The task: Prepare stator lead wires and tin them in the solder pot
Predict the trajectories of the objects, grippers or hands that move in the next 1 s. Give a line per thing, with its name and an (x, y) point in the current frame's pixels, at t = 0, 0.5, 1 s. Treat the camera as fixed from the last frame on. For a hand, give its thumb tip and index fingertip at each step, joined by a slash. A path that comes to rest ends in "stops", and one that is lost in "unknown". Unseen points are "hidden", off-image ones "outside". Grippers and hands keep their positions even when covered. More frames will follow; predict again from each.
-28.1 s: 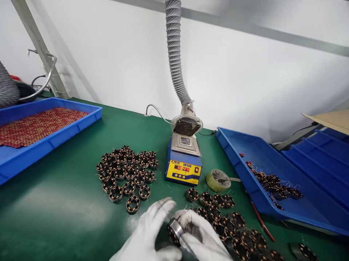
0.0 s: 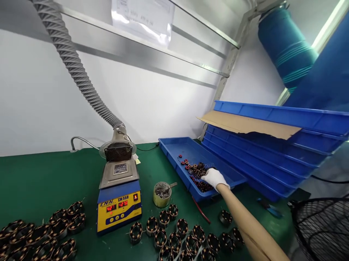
right hand: (202, 174)/(204, 174) (206, 174)/(207, 174) outside

